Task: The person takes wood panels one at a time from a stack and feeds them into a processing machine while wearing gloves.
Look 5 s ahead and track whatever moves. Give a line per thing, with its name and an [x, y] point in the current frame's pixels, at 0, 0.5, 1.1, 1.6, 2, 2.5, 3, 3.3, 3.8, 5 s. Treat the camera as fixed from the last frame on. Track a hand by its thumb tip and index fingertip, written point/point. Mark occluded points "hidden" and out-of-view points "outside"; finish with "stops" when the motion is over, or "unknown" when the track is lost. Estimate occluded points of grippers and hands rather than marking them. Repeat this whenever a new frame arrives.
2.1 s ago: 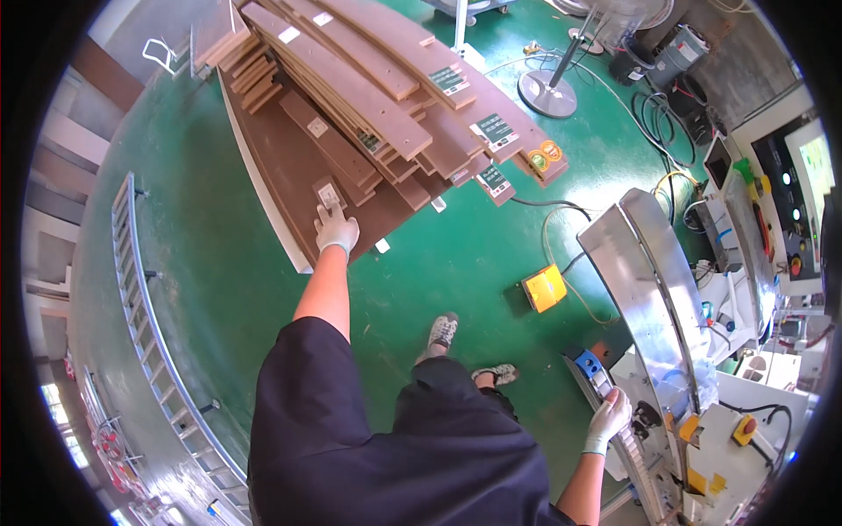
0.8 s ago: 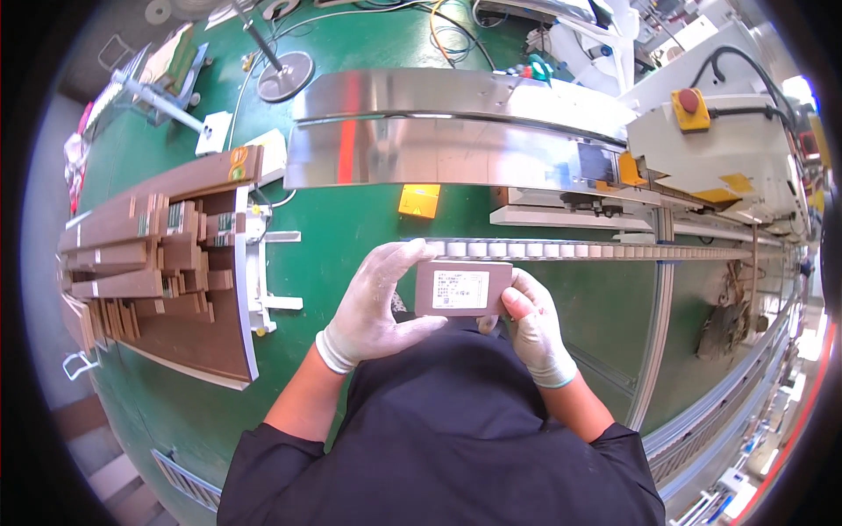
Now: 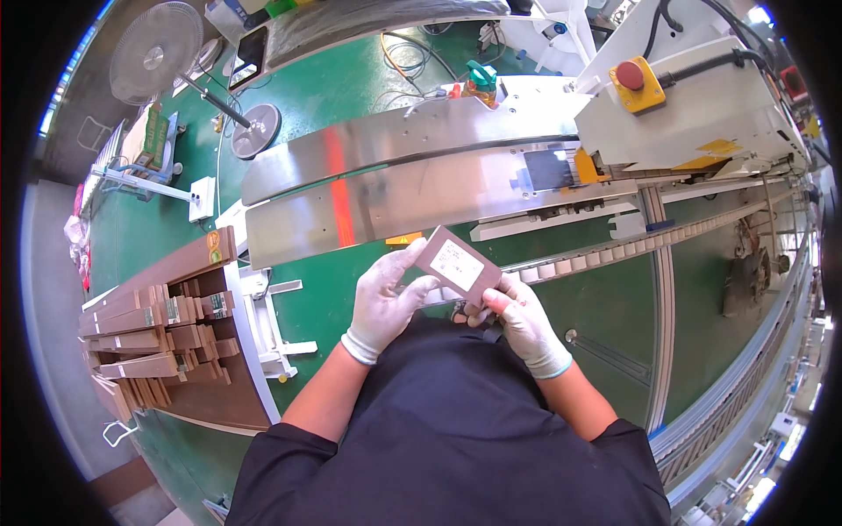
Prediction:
small brown wood block with label: [458, 266] [486, 188] [505, 171] [560, 165] [577, 171] hidden hidden hidden hidden hidden
left hand: [428, 280]/[423, 246] [334, 232]/[326, 207] [333, 237]/[326, 210] [324, 238]/[318, 213] [316, 241]/[310, 215] [308, 239]/[305, 212] [314, 234]/[310, 209] [325, 233]/[319, 209] [345, 268]/[341, 243] [337, 324]/[337, 316]
right hand: [487, 292]/[470, 285] [509, 216]/[499, 219] [520, 218]/[510, 195] [580, 214]/[564, 191] [610, 206]/[587, 185] [640, 199]/[624, 182] [615, 228]/[612, 220] [535, 243]/[532, 253] [532, 240]/[531, 254] [517, 237]/[526, 241]

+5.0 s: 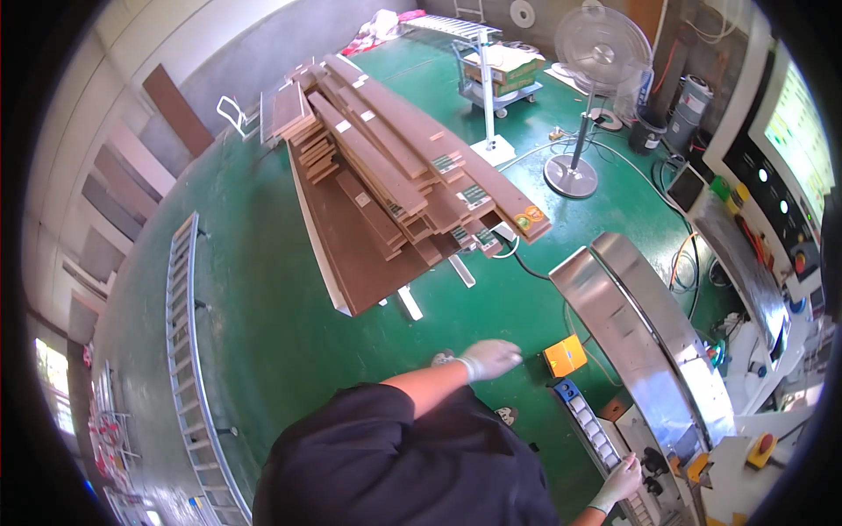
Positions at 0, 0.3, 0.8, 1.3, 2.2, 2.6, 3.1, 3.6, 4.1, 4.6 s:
narrow brown wood strip with label: [367, 208] [367, 208] [365, 196] [367, 239] [543, 403] [649, 360] [656, 430] [665, 461] [693, 456] [702, 493]
narrow brown wood strip with label: hidden hidden hidden [398, 264] [549, 391] [610, 351] [605, 303] [625, 304] stops
left hand: [517, 359]/[516, 352] [397, 277]/[404, 285] [397, 232]/[398, 247] [421, 300]/[430, 306] [553, 397]/[561, 391] [608, 338]/[615, 358] [617, 288]/[611, 288] [639, 321]/[637, 320] [646, 453]/[630, 457] [660, 478]/[647, 486]
right hand: [634, 454]/[629, 460] [611, 407]/[607, 416] [568, 368]/[570, 380] [560, 359]/[563, 367] [541, 473]/[551, 457] [553, 427]/[605, 411] [554, 492]/[592, 491] [556, 505]/[589, 511] [590, 510]/[591, 509] outside

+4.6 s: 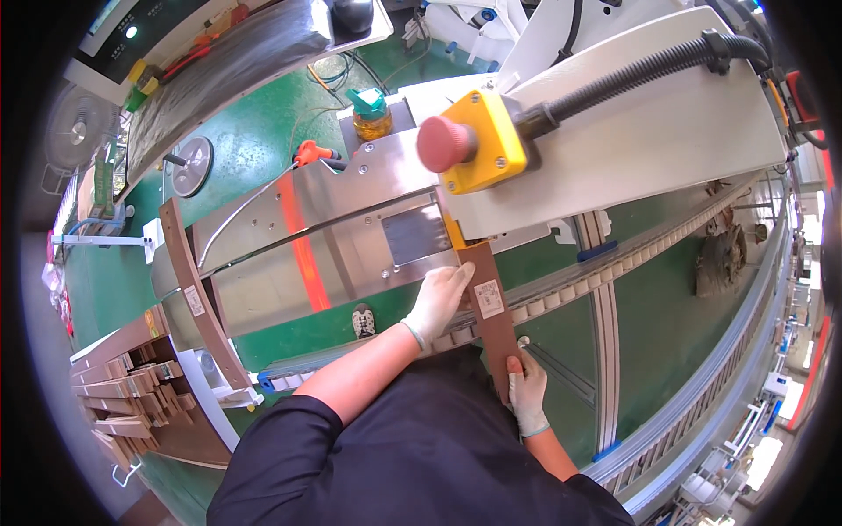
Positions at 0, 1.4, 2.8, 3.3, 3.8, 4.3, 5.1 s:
narrow brown wood strip with label: [488, 296] [621, 457] stops
narrow brown wood strip with label: [196, 300] [199, 298] [358, 393] [373, 344] [421, 311] [525, 295] [640, 267]
left hand: [468, 266]/[474, 279] [221, 306]/[194, 303] [336, 271]/[363, 276] [389, 300]/[398, 310] [433, 286]/[442, 293] [497, 261]/[501, 266] [487, 332]/[482, 302]
right hand: [511, 357]/[513, 349] [528, 306]/[510, 304] [435, 423]/[441, 409] [439, 385]/[447, 391] [480, 371]/[482, 372] [539, 347]/[537, 349] [626, 322]/[620, 300]

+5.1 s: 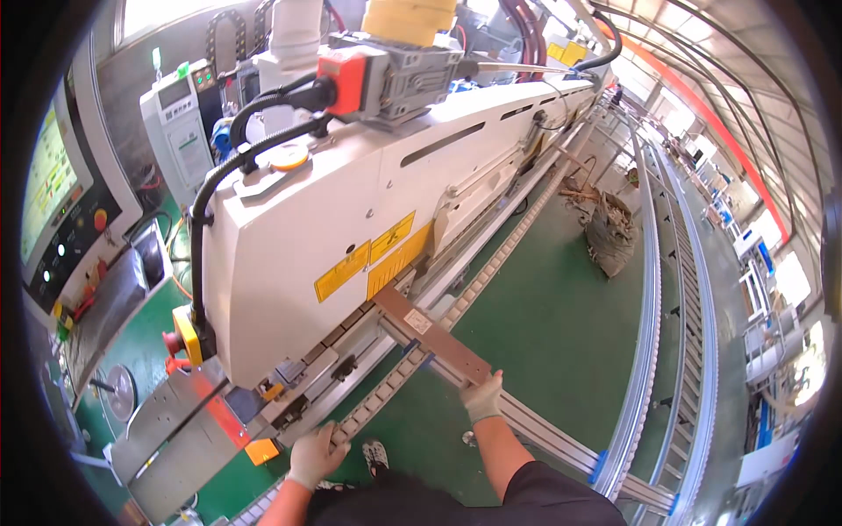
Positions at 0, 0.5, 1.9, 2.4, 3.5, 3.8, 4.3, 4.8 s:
narrow brown wood strip with label: [428, 331] [451, 295] hidden hidden hidden hidden hidden hidden
narrow brown wood strip with label: hidden hidden hidden hidden [277, 525] [273, 480] [282, 454] [325, 426]
left hand: [348, 450]/[333, 429] [293, 492]/[272, 473] outside outside [200, 477]/[217, 467] [264, 464]/[270, 459] [276, 443]/[290, 448] [302, 408]/[314, 422]
right hand: [501, 369]/[480, 357] [304, 492]/[307, 494] [238, 490]/[254, 484] [236, 499]/[240, 494] outside/[376, 524] [353, 521]/[362, 519] [359, 508]/[370, 508] [400, 472]/[408, 472]

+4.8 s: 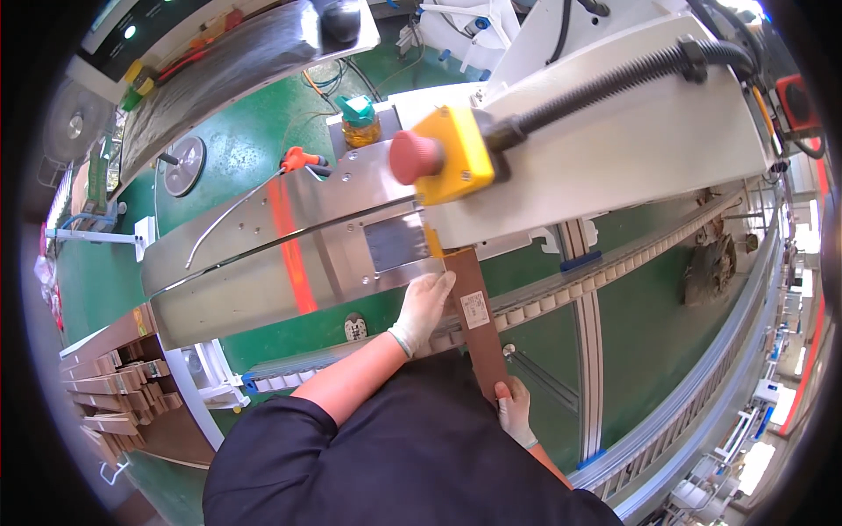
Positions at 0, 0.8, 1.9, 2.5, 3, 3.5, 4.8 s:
narrow brown wood strip with label: [475, 313] [578, 273] [680, 276] hidden hidden hidden hidden
left hand: [448, 275]/[449, 293] [550, 244]/[544, 245] [319, 410]/[308, 393] [312, 487]/[319, 484] [304, 524]/[306, 521] [271, 513]/[277, 512] [112, 433]/[120, 429]
right hand: [497, 384]/[499, 385] [604, 324]/[601, 315] [439, 331]/[442, 325] [266, 400]/[270, 397] [185, 451]/[185, 448] [173, 435]/[177, 432] [138, 425]/[143, 419]

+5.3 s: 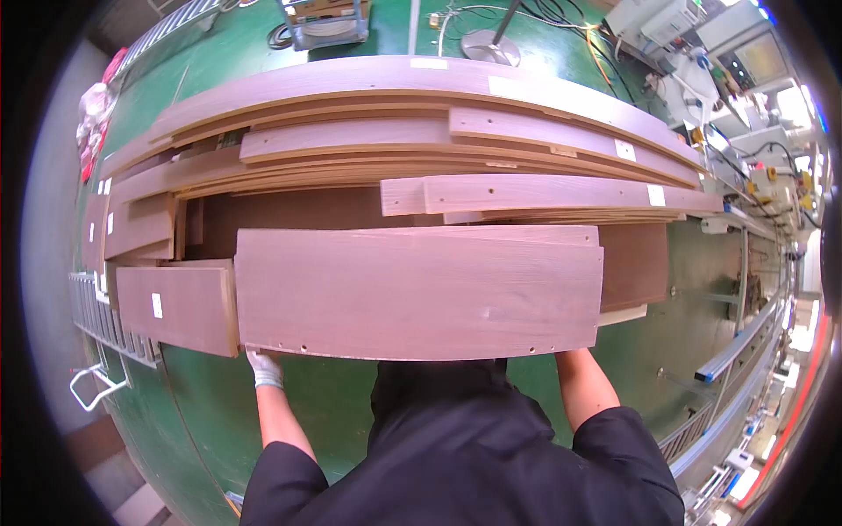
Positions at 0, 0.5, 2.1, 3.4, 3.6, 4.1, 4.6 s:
stack of wide brown wood panels: [418, 289] [445, 310] [612, 271] [601, 225] stops
wide brown wood panel: [418, 295] [451, 314] [668, 270] [774, 357] [781, 357] [772, 316] [774, 296]
left hand: [244, 333]/[253, 320] [261, 306]/[278, 302] [472, 282]/[469, 283] [673, 347]/[670, 324] [707, 328]/[705, 317] [723, 321]/[720, 321] [738, 269]/[734, 265]
right hand: [570, 277]/[558, 271] [591, 295]/[579, 289] [660, 265]/[648, 260] [718, 323]/[714, 312] [727, 336]/[723, 327] [719, 343]/[710, 337] [717, 318]/[710, 315]

